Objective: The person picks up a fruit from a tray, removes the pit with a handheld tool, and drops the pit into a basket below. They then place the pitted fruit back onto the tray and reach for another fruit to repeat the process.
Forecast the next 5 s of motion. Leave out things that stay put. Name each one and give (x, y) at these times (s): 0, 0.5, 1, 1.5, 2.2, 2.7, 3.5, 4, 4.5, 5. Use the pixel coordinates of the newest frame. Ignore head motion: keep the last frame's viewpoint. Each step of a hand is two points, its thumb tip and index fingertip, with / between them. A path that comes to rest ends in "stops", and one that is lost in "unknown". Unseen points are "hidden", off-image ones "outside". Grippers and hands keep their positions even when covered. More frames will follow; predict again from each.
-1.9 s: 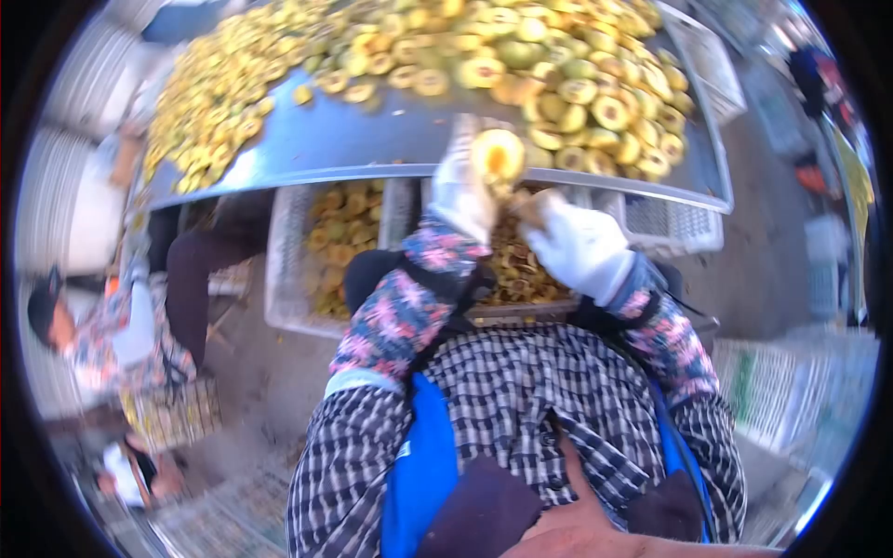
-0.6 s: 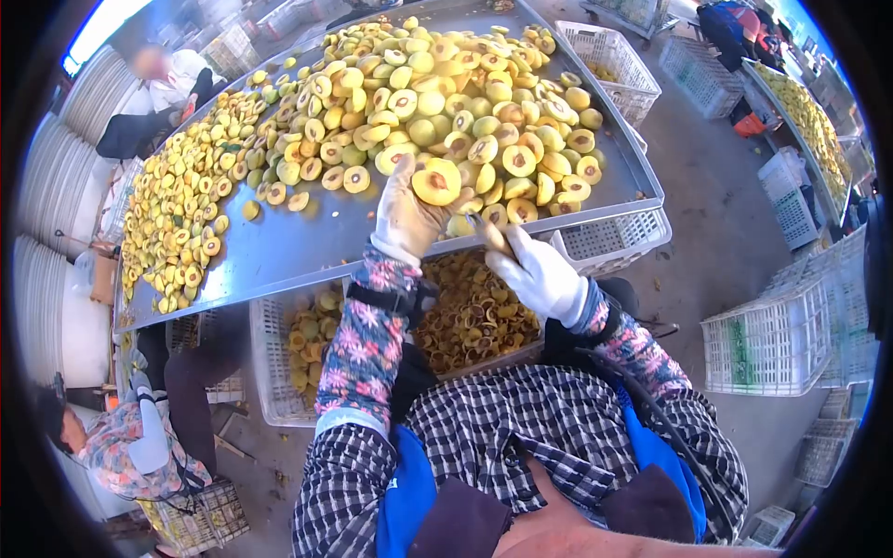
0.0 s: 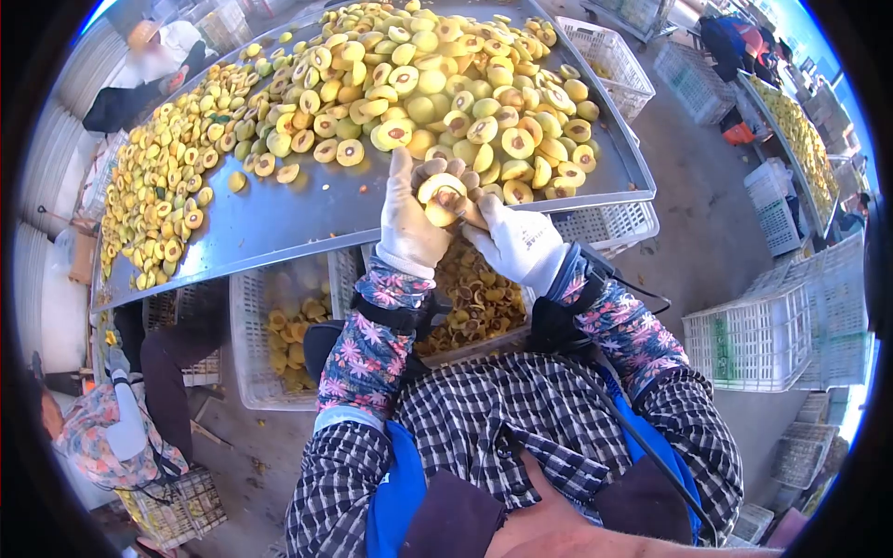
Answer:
wooden-handled pitting tool: (467, 211) (467, 212) (461, 218) (477, 234) (479, 242) (482, 273) (485, 308) (478, 225) (433, 212) (449, 207)
yellow peach half: (441, 197) (435, 196) (437, 196) (454, 209) (469, 212) (418, 204) hidden hidden hidden hidden
pale yellow peach half: (392, 135) (392, 135) (392, 135) (392, 135) (392, 135) (392, 135) (392, 135) (394, 167) (414, 190) (421, 174)
left hand: (397, 153)/(436, 166) (396, 154)/(423, 170) (402, 164)/(430, 179) (445, 175)/(464, 184) (464, 171)/(475, 189) (421, 169)/(423, 179) (453, 155)/(431, 141) (384, 156)/(392, 138) (358, 177)/(401, 165) (376, 172)/(406, 177)
right hand: (469, 235)/(482, 205) (467, 233)/(479, 210) (461, 247)/(465, 228) (474, 242)/(466, 244) (481, 247)/(474, 265) (486, 290)/(481, 301) (491, 327)/(493, 304) (479, 248)/(480, 218) (435, 237)/(448, 216) (453, 233)/(448, 207)

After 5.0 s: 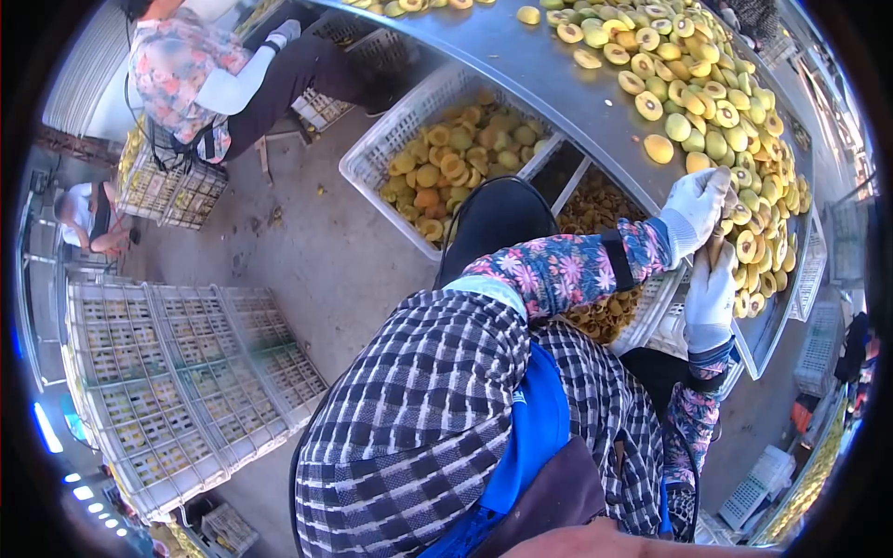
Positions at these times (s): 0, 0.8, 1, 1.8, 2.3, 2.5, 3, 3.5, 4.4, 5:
wooden-handled pitting tool: (716, 240) (733, 254) (722, 254) (710, 262) (721, 306) (717, 329) (692, 349) (659, 321) (726, 258) (702, 270)
pale yellow peach half: (727, 201) (719, 219) (708, 221) (701, 230) (710, 262) (708, 276) (685, 286) hidden hidden hidden
orange-yellow peach half: (659, 148) (659, 148) (659, 148) (659, 148) (659, 148) (659, 148) (659, 148) (659, 148) (710, 216) (710, 249)
left hand: (725, 168)/(730, 195) (725, 204)/(749, 184) (729, 170)/(744, 192) (730, 185)/(731, 214) (756, 234)/(745, 266) (763, 271)/(744, 287) (730, 275)/(716, 295) (609, 124)/(595, 102) (718, 171)/(726, 195) (725, 216)/(721, 235)
right hand: (701, 257)/(712, 237) (720, 270)/(728, 264) (710, 271)/(722, 265) (694, 280)/(721, 266) (727, 312)/(703, 323) (721, 337)/(699, 348) (695, 357)/(671, 355) (648, 336)/(662, 316) (714, 271)/(732, 259) (689, 282)/(706, 270)

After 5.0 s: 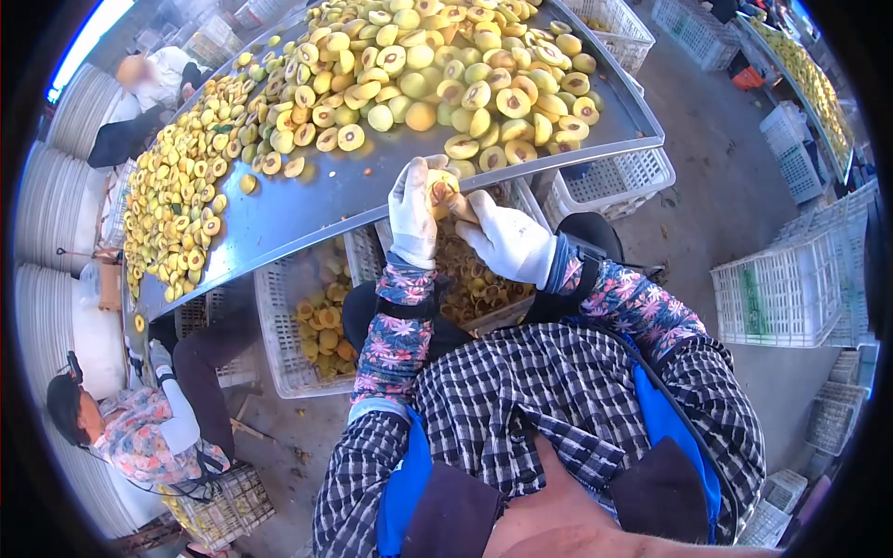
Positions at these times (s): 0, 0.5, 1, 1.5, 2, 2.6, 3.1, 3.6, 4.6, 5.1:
wooden-handled pitting tool: (460, 208) (463, 217) (484, 237) (496, 257) (499, 233) (478, 194) (483, 219) (484, 235) (498, 261) (492, 230)
orange-yellow peach half: (441, 193) (448, 199) (425, 206) hidden hidden hidden hidden hidden hidden hidden
yellow peach half: (462, 146) (462, 146) (462, 146) (462, 146) (435, 147) (459, 176) (456, 202) (468, 217) hidden hidden
greenish-yellow peach half: (462, 167) (462, 167) (462, 167) (462, 167) (462, 167) (462, 167) (462, 167) (462, 167) (440, 166) (428, 166)
left hand: (416, 162)/(443, 165) (412, 169)/(434, 170) (413, 187)/(421, 179) (453, 140)/(428, 133) (437, 146)/(434, 132) (409, 154)/(448, 143) (404, 176)/(446, 172) (438, 174)/(472, 195) (469, 166)/(444, 151) (394, 149)/(429, 142)
right hand: (462, 230)/(465, 201) (464, 236)/(466, 210) (491, 231)/(479, 259) (499, 285)/(489, 257) (506, 260)/(499, 233) (480, 219)/(490, 187) (484, 237)/(490, 232) (488, 247)/(479, 247) (503, 277)/(504, 261) (497, 253)/(496, 238)

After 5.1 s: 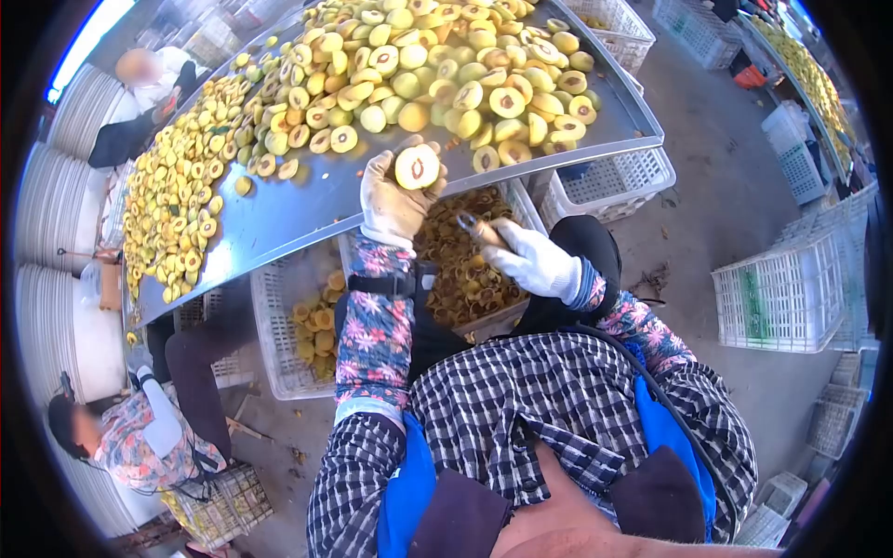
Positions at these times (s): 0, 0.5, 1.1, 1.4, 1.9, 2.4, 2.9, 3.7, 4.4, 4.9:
wooden-handled pitting tool: (483, 233) (455, 206) (465, 227) (464, 230) (464, 240) (472, 244) (487, 268) (494, 267) (505, 177) (471, 210)
greenish-yellow peach half: (417, 167) (433, 188) (447, 212) (448, 211) (450, 217) (458, 218) (359, 233) hidden hidden hidden
yellow peach half: hidden hidden hidden hidden hidden hidden hidden hidden (484, 207) (441, 214)
left hand: (383, 150)/(419, 143) (385, 171)/(426, 164) (413, 167)/(450, 189) (411, 169)/(440, 192) (410, 176)/(448, 200) (418, 170)/(454, 200) (342, 203)/(357, 216) (475, 130)/(455, 116) (482, 221)/(467, 195) (395, 194)/(427, 188)
right hand: (488, 256)/(488, 241) (457, 233)/(468, 200) (469, 249)/(464, 244) (467, 242)/(467, 247) (462, 253)/(465, 236) (471, 244)/(471, 273) (494, 280)/(491, 288) (503, 299)/(480, 258) (497, 202)/(487, 177) (477, 228)/(481, 208)

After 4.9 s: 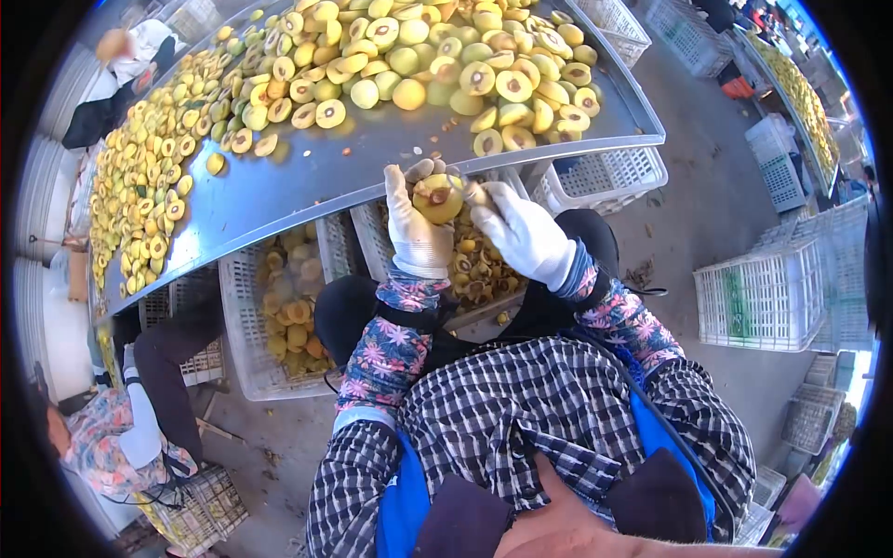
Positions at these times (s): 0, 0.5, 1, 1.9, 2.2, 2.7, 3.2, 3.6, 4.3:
wooden-handled pitting tool: (474, 195) (460, 215) (458, 227) (488, 238) (477, 219) (500, 241) (512, 251) (517, 222) (496, 199)
pale yellow peach half: (487, 142) (487, 142) (487, 142) (487, 142) (487, 142) (487, 142) (472, 138) (457, 134) (472, 185)
left hand: (388, 173)/(425, 168) (378, 187)/(425, 166) (374, 184)/(427, 188) (376, 164)/(433, 180) (390, 164)/(452, 182) (312, 176)/(318, 180) (494, 144)/(463, 133) (460, 123)/(461, 118) (446, 168)/(466, 142)
right hand: (481, 215)/(485, 193) (460, 238)/(470, 215) (461, 247)/(470, 232) (493, 257)/(495, 251) (482, 243)/(494, 226) (507, 259)/(516, 241) (514, 271)/(524, 254) (522, 246)/(525, 228) (501, 221)/(510, 202)

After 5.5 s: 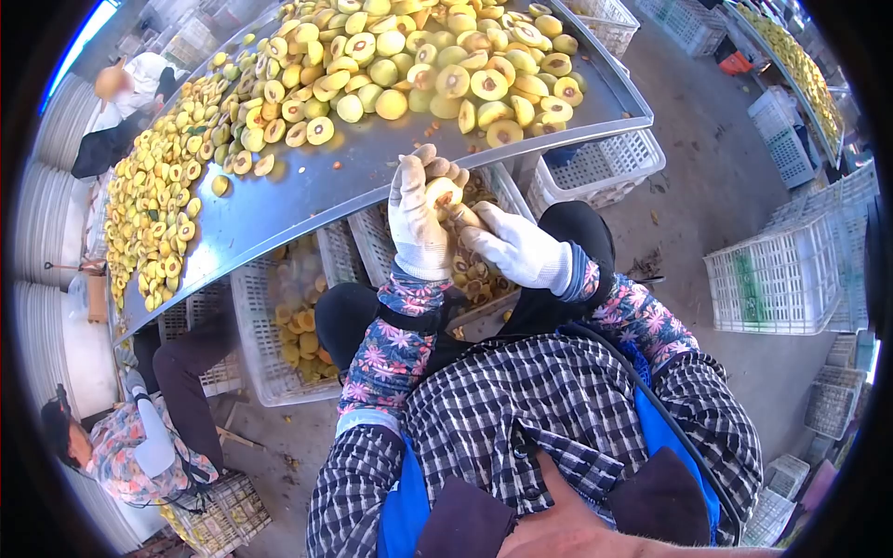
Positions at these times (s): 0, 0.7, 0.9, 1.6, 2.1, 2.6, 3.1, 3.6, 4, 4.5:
wooden-handled pitting tool: (462, 216) (479, 246) (485, 261) (476, 271) (473, 243) (437, 198) (444, 210) (457, 222) (474, 262) (484, 281)
pale yellow peach half: (442, 195) (435, 214) hidden hidden hidden hidden hidden hidden hidden hidden
yellow peach half: hidden hidden hidden hidden (392, 144) (406, 182) (421, 192) (439, 207) hidden hidden
left hand: (400, 163)/(428, 156) (409, 171)/(445, 202) (293, 209)/(292, 215) (471, 143)/(462, 114) (381, 122)/(388, 130) (360, 159)/(404, 152) (380, 160)/(426, 163) (412, 162)/(441, 182) (320, 201)/(300, 202) (498, 119)/(472, 105)
right hand: (468, 238)/(474, 228) (492, 248)/(479, 274) (493, 281)/(487, 256) (492, 296)/(469, 268) (484, 266)/(479, 230) (442, 219)/(447, 181) (448, 227)/(450, 203) (459, 230)/(455, 250) (477, 275)/(482, 260) (490, 299)/(490, 283)

